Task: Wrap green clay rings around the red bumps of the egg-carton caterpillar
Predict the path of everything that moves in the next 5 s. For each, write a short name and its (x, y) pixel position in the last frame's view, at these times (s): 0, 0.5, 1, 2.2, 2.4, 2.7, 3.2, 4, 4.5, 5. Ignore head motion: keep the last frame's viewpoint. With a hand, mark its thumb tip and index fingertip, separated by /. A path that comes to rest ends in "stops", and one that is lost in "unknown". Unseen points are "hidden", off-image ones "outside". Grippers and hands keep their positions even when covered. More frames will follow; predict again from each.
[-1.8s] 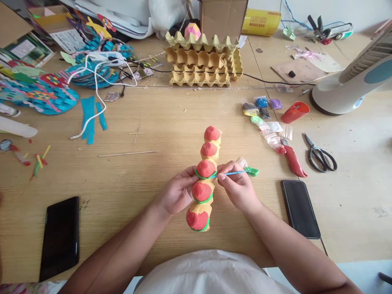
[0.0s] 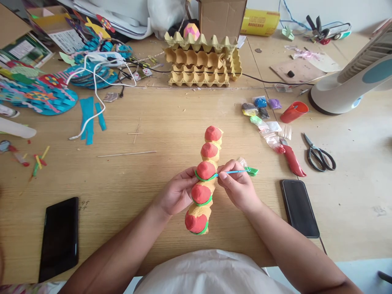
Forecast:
right hand: (221, 172)/(226, 177) (222, 173)/(228, 178) (222, 171)/(228, 177) (224, 171)/(228, 177) (219, 177)/(223, 179) stops

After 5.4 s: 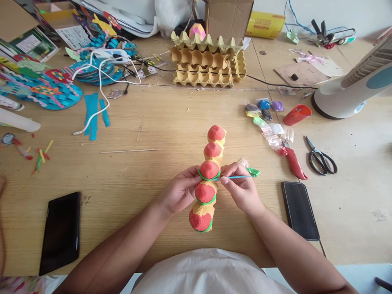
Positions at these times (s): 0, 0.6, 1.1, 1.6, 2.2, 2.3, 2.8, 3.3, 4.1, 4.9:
thin blue sculpting tool: (233, 177) (235, 175) (233, 178) (233, 178) (232, 179) (232, 179) (232, 179) (232, 178) (230, 177) (232, 185)
right hand: (221, 177)/(226, 179) (223, 176)/(227, 179) (222, 178)/(227, 180) (222, 177)/(227, 180) (219, 180)/(223, 181) (219, 180)/(223, 181) (218, 179)/(224, 181) (219, 179)/(224, 180) (218, 176)/(222, 179) (218, 182)/(217, 183)

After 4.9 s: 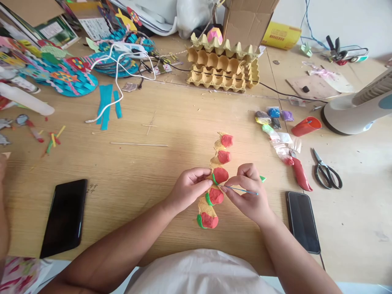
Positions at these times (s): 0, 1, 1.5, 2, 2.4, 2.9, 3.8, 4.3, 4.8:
left hand: (213, 181)/(218, 177) (215, 186)/(220, 185) (216, 185)/(219, 188) (215, 186)/(216, 191) (216, 188)/(219, 190) (216, 188)/(221, 188) (215, 189)/(220, 191) (215, 190)/(218, 193) (215, 187)/(220, 187)
right hand: (224, 184)/(224, 186) (224, 186)/(225, 189) (226, 188)/(227, 190) (226, 185)/(227, 189) (225, 185)/(228, 189) (226, 184)/(229, 188) (226, 182)/(229, 187) (226, 182)/(229, 187) (226, 187)/(230, 191)

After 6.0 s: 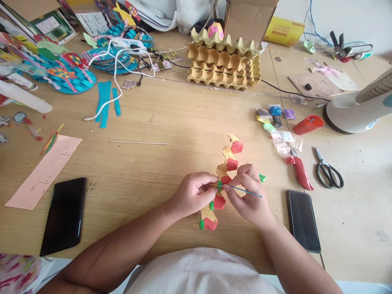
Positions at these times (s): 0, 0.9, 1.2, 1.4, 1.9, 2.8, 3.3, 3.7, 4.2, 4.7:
egg-carton caterpillar with red bumps: (222, 183) (219, 177) (215, 177) (217, 178) (220, 180) (220, 183) (220, 184) (219, 184) (217, 186) (218, 181)
thin blue sculpting tool: (242, 190) (266, 173) (249, 183) (243, 189) (246, 188) (245, 189) (246, 191) (245, 192) (244, 195) (245, 190)
left hand: (215, 188)/(216, 192) (215, 180)/(217, 176) (210, 175)/(213, 173) (211, 176)/(215, 173) (216, 183)/(217, 179) (213, 181)/(216, 181) (212, 179)/(217, 182) (209, 174)/(213, 183) (209, 172)/(209, 186) (211, 171)/(210, 182)
right hand: (227, 184)/(230, 189) (257, 167)/(251, 167) (233, 173)/(227, 180) (227, 184)/(223, 181) (228, 184)/(227, 180) (227, 186)/(226, 182) (227, 188)/(225, 185) (226, 190)/(224, 186) (223, 192)/(222, 191) (229, 187)/(226, 182)

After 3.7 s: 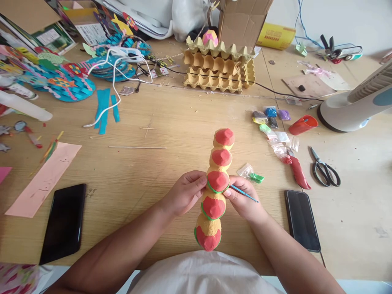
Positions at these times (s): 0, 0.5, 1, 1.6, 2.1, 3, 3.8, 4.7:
thin blue sculpting tool: (243, 193) (241, 195) (242, 191) (246, 191) (245, 187) (246, 182) (249, 185) (247, 188)
left hand: (206, 176)/(211, 185) (206, 174)/(207, 188) (208, 173)/(208, 185) (208, 175)/(209, 187) (208, 176)/(208, 187) (210, 183)/(215, 179) (210, 183)/(217, 179) (208, 183)/(213, 177)
right hand: (224, 191)/(222, 188) (221, 194)/(220, 192) (226, 189)/(223, 184) (231, 183)/(227, 185) (234, 178)/(227, 183) (235, 176)/(225, 179) (233, 185)/(237, 187) (230, 188)/(232, 191)

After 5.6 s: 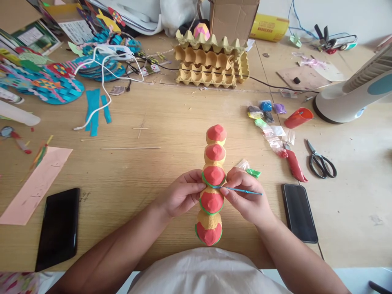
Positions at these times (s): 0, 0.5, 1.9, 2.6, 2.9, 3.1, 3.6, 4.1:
thin blue sculpting tool: (241, 190) (241, 194) (239, 194) (239, 196) (239, 197) (239, 197) (238, 198) (240, 191)
right hand: (221, 188)/(229, 195) (221, 190)/(229, 197) (221, 190)/(227, 196) (225, 191)/(224, 196) (224, 193)/(224, 198) (224, 192)/(223, 198) (224, 194)/(222, 198) (223, 191)/(228, 194)

